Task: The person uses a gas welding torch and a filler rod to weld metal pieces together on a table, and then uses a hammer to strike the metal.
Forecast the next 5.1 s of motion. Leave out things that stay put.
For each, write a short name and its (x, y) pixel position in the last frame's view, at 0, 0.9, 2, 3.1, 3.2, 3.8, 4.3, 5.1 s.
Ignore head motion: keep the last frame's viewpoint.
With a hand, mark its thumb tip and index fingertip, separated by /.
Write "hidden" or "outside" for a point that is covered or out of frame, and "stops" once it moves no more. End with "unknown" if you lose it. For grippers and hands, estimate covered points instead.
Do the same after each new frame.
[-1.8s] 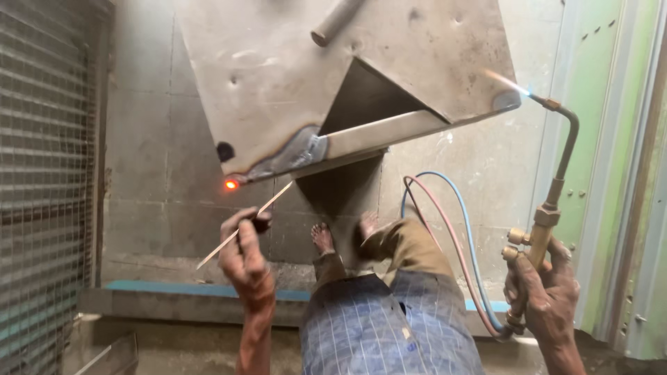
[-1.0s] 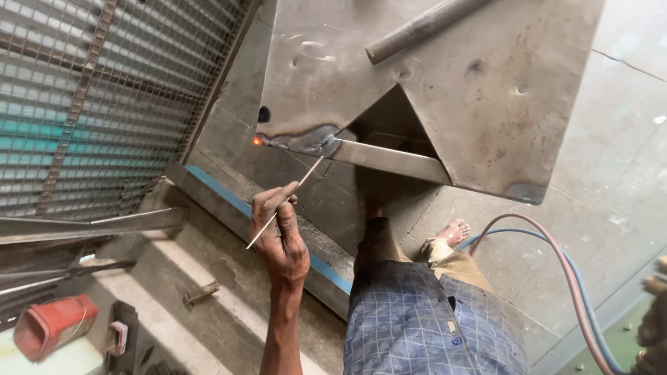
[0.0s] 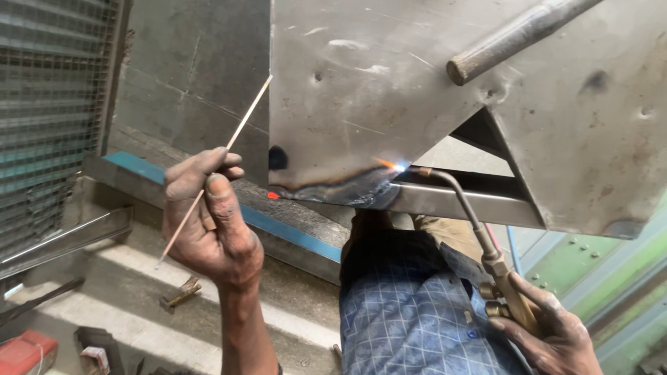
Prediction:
brass gas welding torch: (491, 255) (567, 218) (572, 220) (573, 224) stops
thin metal filler rod: (215, 171) (436, 162) (433, 165) (434, 168) (434, 168) (438, 171) (441, 172) (446, 176)
left hand: (217, 176)/(217, 153) (440, 171)/(437, 157) (439, 179)/(435, 164) (440, 179)/(437, 167) (440, 178)/(437, 166) (440, 180)/(445, 168) (447, 178)/(446, 168) (446, 180)/(455, 171)
right hand: (501, 328)/(512, 280) (553, 304)/(590, 250) (553, 305)/(594, 249) (554, 306)/(595, 252) (555, 306)/(595, 251) (553, 304)/(593, 250) stops

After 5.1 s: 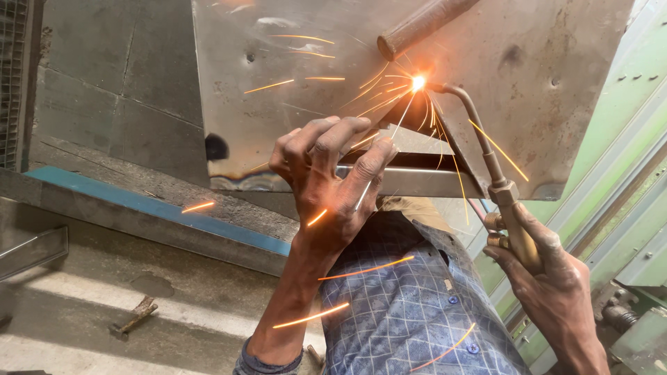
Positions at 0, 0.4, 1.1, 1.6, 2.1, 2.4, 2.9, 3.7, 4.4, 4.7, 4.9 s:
brass gas welding torch: (500, 184) (499, 185) (497, 183) (551, 186) (494, 183) (497, 180) (519, 178) (661, 201) (627, 162) (617, 159) (597, 151)
thin metal filler rod: (385, 150) (386, 150) (385, 152) (347, 151) (326, 149) (322, 151) (311, 156) (473, 142) (472, 68) stops
ball-peen hammer with long wooden handle: (431, 18) (431, 18) (431, 18) (431, 18) (431, 18) (431, 18) (431, 18) (431, 18) outside outside outside
left hand: (386, 154)/(391, 143) (386, 152)/(392, 145) (387, 150)/(391, 144) (358, 155)/(349, 145) (338, 152)/(331, 146) (333, 154)/(327, 147) (320, 160)/(316, 147) (465, 154)/(496, 125) outside outside outside
right hand: (492, 257)/(518, 206) (491, 258)/(518, 207) (487, 256)/(513, 205) (525, 252)/(559, 205) (483, 253)/(511, 202) (484, 253)/(513, 200) (497, 241)/(525, 197) (635, 211)/(624, 211) (618, 172)/(602, 186) (605, 175)/(590, 178) (596, 165)/(591, 154)

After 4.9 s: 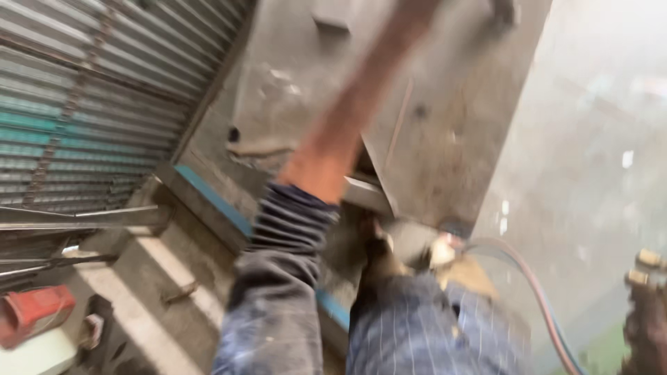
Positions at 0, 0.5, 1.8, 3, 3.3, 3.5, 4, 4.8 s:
brass gas welding torch: (650, 269) outside (561, 310) (467, 307) (456, 299) (456, 297) (452, 295) (459, 289)
ball-peen hammer with long wooden handle: (474, 10) (358, 164) (352, 153) (442, 177) (391, 145) (404, 133) (413, 153) (405, 138)
left hand: (449, 15)/(428, 22) (394, 125)/(377, 141) (411, 172)/(409, 137) (462, 201)/(476, 182) (428, 178)/(422, 161) (438, 167)/(437, 139) (429, 176)/(443, 127) (431, 159)/(433, 151)
right hand: (646, 286)/(647, 274) (640, 289)/(628, 307) (508, 350)/(565, 341) (454, 352)/(475, 333) (449, 340)/(459, 326) (450, 339)/(461, 326) (443, 335)/(452, 321) (449, 332)/(461, 316)

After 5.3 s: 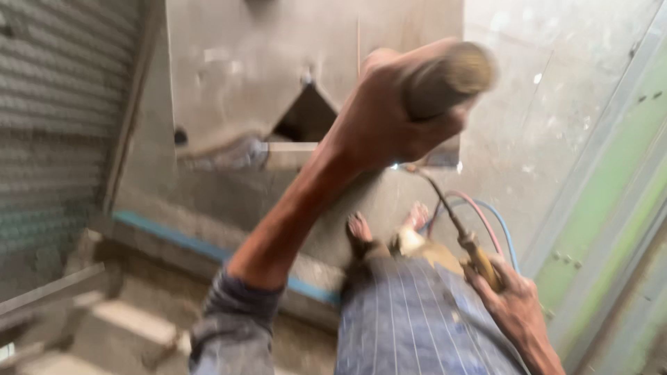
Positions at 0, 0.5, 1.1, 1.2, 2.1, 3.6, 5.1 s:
brass gas welding torch: (465, 235) (461, 228) (458, 221) (459, 219) (461, 217) (458, 215) (539, 193)
ball-peen hammer with long wooden handle: (429, 89) (377, 90) (403, 104) (409, 103) (421, 98) (418, 98) (393, 104)
left hand: (468, 98)/(474, 58) (414, 92)/(419, 73) (437, 122)/(428, 95) (442, 122)/(431, 97) (449, 126)/(427, 93) (449, 124)/(429, 93) (437, 112)/(414, 82)
right hand: (468, 269)/(473, 250) (467, 266)/(469, 250) (465, 262)/(467, 245) (465, 260)/(467, 242) (464, 256)/(468, 239) (465, 256)/(468, 236) (518, 231)/(522, 227)

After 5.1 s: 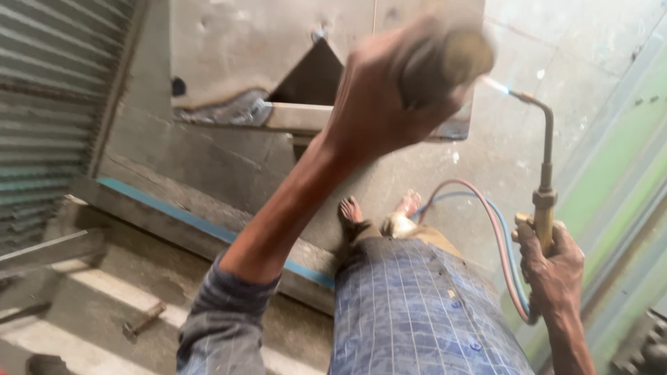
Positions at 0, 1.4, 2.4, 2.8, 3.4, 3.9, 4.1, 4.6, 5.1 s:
brass gas welding torch: (545, 191) (577, 190) (565, 195) (558, 189) (534, 184) (429, 221) (420, 224) (423, 224) (437, 226)
ball-peen hammer with long wooden handle: (427, 73) (362, 160) (343, 143) (327, 150) (295, 110) (301, 106) (301, 107) (304, 109) (307, 104)
left hand: (472, 84)/(453, 50) (367, 183)/(347, 177) (340, 168)/(319, 155) (330, 162)/(308, 153) (307, 125)/(281, 115) (300, 126)/(289, 96) (302, 121)/(293, 94) (289, 109)/(297, 87) (292, 105)/(298, 92)
right hand: (521, 227)/(524, 225) (549, 221)/(550, 226) (540, 224)/(541, 227) (537, 221)/(539, 220) (519, 220)/(521, 221) (421, 254)/(433, 240) (412, 255)/(425, 242) (410, 252)/(423, 240) (420, 254)/(433, 247)

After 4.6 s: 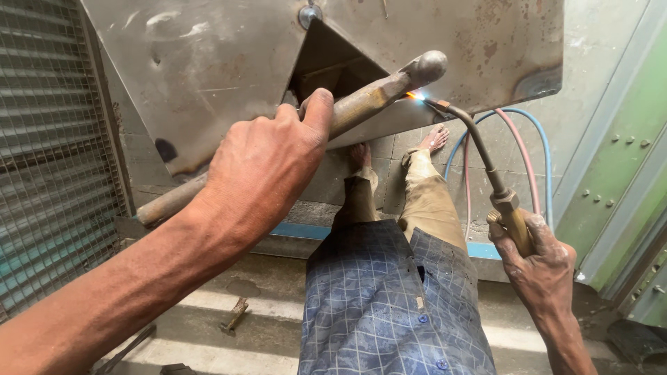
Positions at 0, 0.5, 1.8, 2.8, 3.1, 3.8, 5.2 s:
brass gas welding torch: (501, 194) (521, 192) (499, 196) stops
ball-peen hammer with long wooden handle: (321, 127) (323, 119) (330, 130) (332, 132) stops
left hand: (302, 134)/(302, 104) (304, 128)/(305, 109) (315, 136)/(318, 107) (320, 138)/(319, 107) (321, 138)/(322, 107) (322, 140)/(322, 106) (328, 139)/(325, 108)
right hand: (493, 233)/(506, 213) (508, 232)/(521, 216) (489, 234)/(507, 220) (477, 244)/(506, 232) stops

